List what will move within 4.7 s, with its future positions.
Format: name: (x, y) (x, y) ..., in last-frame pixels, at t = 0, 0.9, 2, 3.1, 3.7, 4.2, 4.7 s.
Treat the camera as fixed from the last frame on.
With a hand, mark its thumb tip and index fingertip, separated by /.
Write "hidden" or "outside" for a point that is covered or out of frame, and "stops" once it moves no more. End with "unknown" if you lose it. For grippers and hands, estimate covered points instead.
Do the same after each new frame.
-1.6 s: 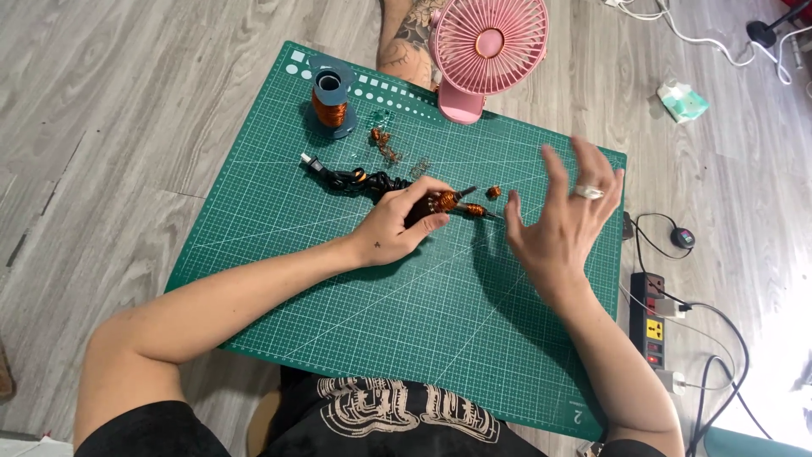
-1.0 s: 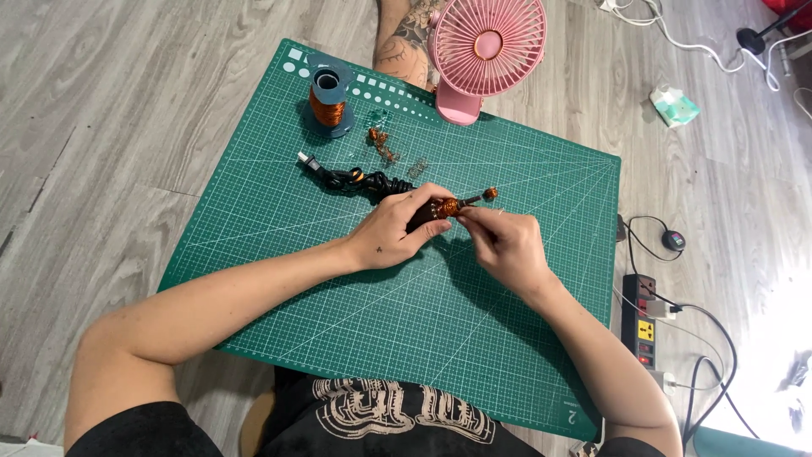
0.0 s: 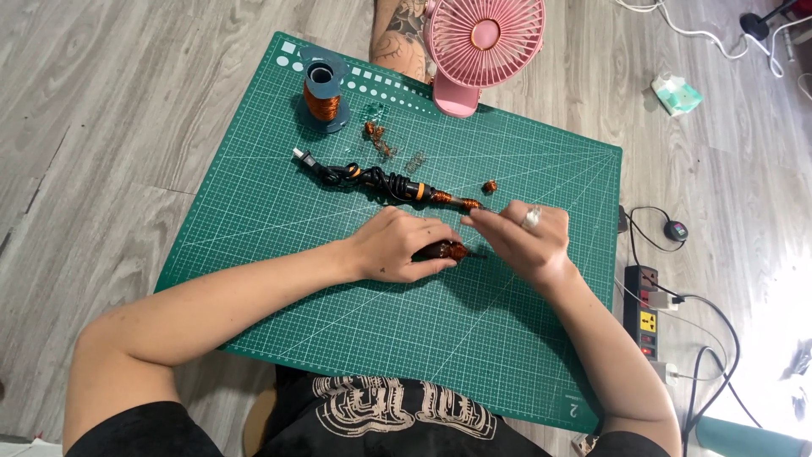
dark-handled tool wound with copper wire: (431, 251) (425, 226) (429, 239) (419, 212) (426, 238) (422, 226) (416, 211)
left hand: (455, 262)/(456, 241) (444, 228)/(447, 208) (448, 244)/(449, 229) (442, 218)/(439, 199) (446, 244)/(442, 227) (445, 230)/(447, 214) (442, 212)/(440, 196)
right hand: (477, 214)/(477, 214) (518, 180)/(513, 173) (476, 231)/(462, 221) (458, 227)/(455, 229) (468, 210)/(468, 214) (459, 222)/(456, 220) (459, 222)/(451, 220)

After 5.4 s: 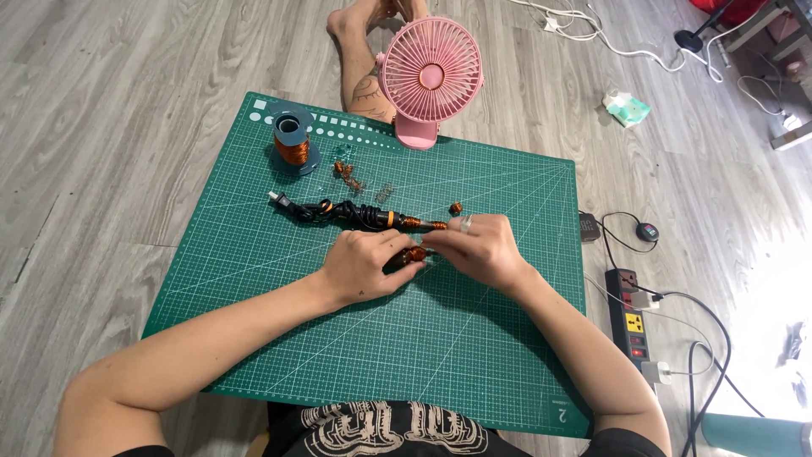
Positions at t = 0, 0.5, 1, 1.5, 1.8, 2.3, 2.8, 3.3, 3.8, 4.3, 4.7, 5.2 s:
dark-handled tool wound with copper wire: (397, 260) (395, 260) (382, 230) (388, 233) (391, 243) (391, 250) (384, 250) (383, 243) (387, 243) (370, 228) (413, 305) (413, 303)
left hand: (419, 260)/(411, 248) (422, 263)/(420, 246) (410, 233)/(399, 215) (417, 238)/(407, 218) (417, 242)/(411, 228) (421, 249)/(407, 236) (414, 250)/(405, 247) (402, 248)/(416, 223) (413, 250)/(423, 220) (395, 225)/(393, 197) (431, 330)/(440, 323) (426, 338)/(438, 334)
right hand: (429, 235)/(430, 240) (424, 232)/(423, 229) (422, 240)/(418, 240) (428, 246)/(425, 245) (434, 235)/(426, 236) (432, 228)/(425, 225) (433, 227)/(429, 225) (427, 231)/(425, 224) (429, 232)/(424, 223) (409, 256)/(405, 259) (403, 260)/(407, 231) (404, 280)/(392, 272)

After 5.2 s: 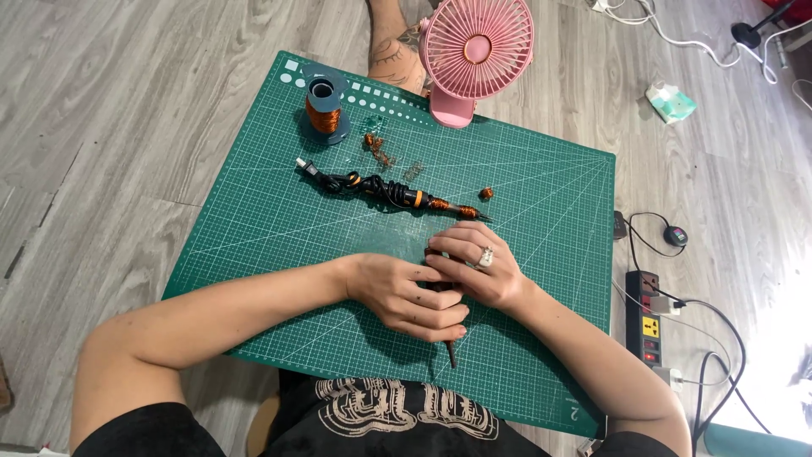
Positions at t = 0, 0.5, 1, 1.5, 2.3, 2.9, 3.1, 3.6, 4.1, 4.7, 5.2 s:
left hand: (452, 328)/(464, 326) (452, 331)/(463, 328) (448, 313)/(471, 309) (455, 320)/(468, 313) (455, 337)/(464, 327) (457, 327)/(466, 320) (456, 331)/(464, 324) (462, 321)/(467, 312) (459, 327)/(464, 320) stops
right hand: (436, 267)/(423, 257) (463, 245)/(455, 246) (455, 241)/(452, 240) (440, 234)/(454, 231) (439, 259)/(451, 246) (439, 251)/(432, 244) (437, 251)/(439, 247) (459, 238)/(463, 242) (453, 230)/(454, 230) (465, 223)/(459, 223) (453, 217)/(458, 220)

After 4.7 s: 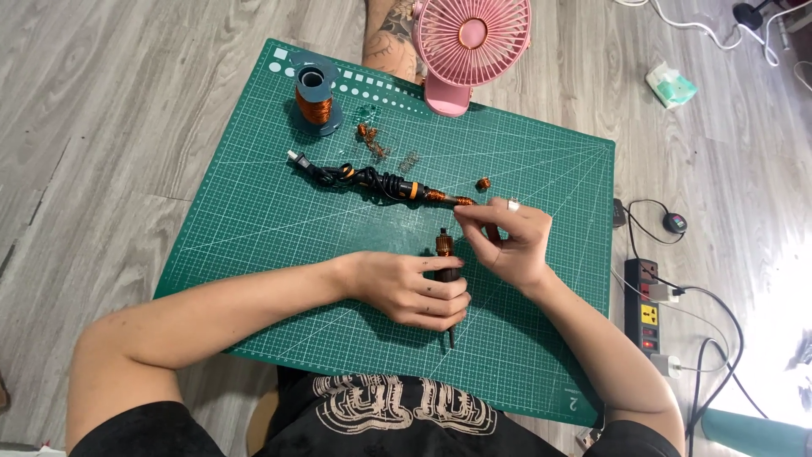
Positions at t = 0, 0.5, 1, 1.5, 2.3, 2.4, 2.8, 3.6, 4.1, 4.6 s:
dark-handled tool wound with copper wire: (447, 277) (448, 281) (447, 280) (448, 276) (445, 276) (448, 277) (448, 276) (450, 288) (451, 300) (449, 301)
left hand: (457, 314)/(462, 309) (454, 318)/(462, 311) (455, 315)/(462, 309) (456, 312)/(462, 305) (455, 313)/(460, 306) (456, 314)/(459, 307) (455, 314)/(458, 307) (452, 325)/(455, 317) (447, 337)/(452, 328) (447, 337)/(454, 327)
right hand: (462, 215)/(456, 214) (450, 208)/(455, 212) (468, 197)/(474, 191) (496, 177)/(494, 189) (450, 223)/(461, 230) (454, 219)/(456, 221) (465, 207)/(446, 201) (459, 213)/(424, 220) (471, 249)/(453, 257) (444, 261)/(443, 264)

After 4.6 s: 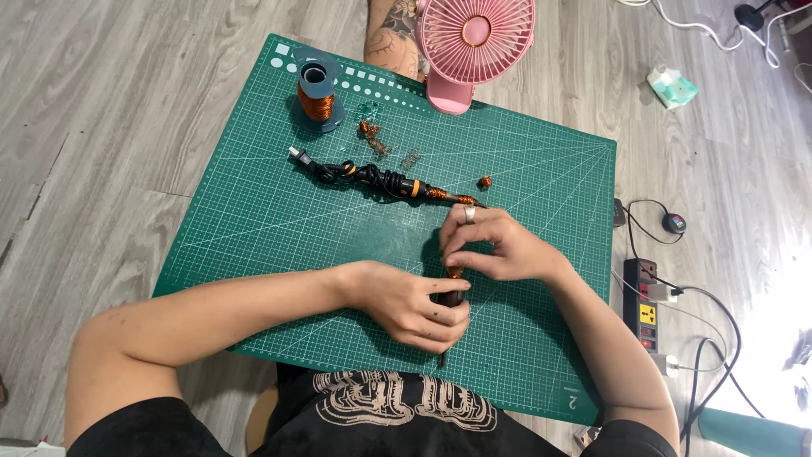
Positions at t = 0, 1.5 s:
left hand: (449, 337)/(455, 328) (445, 314)/(453, 322)
right hand: (446, 261)/(444, 264) (471, 200)/(491, 140)

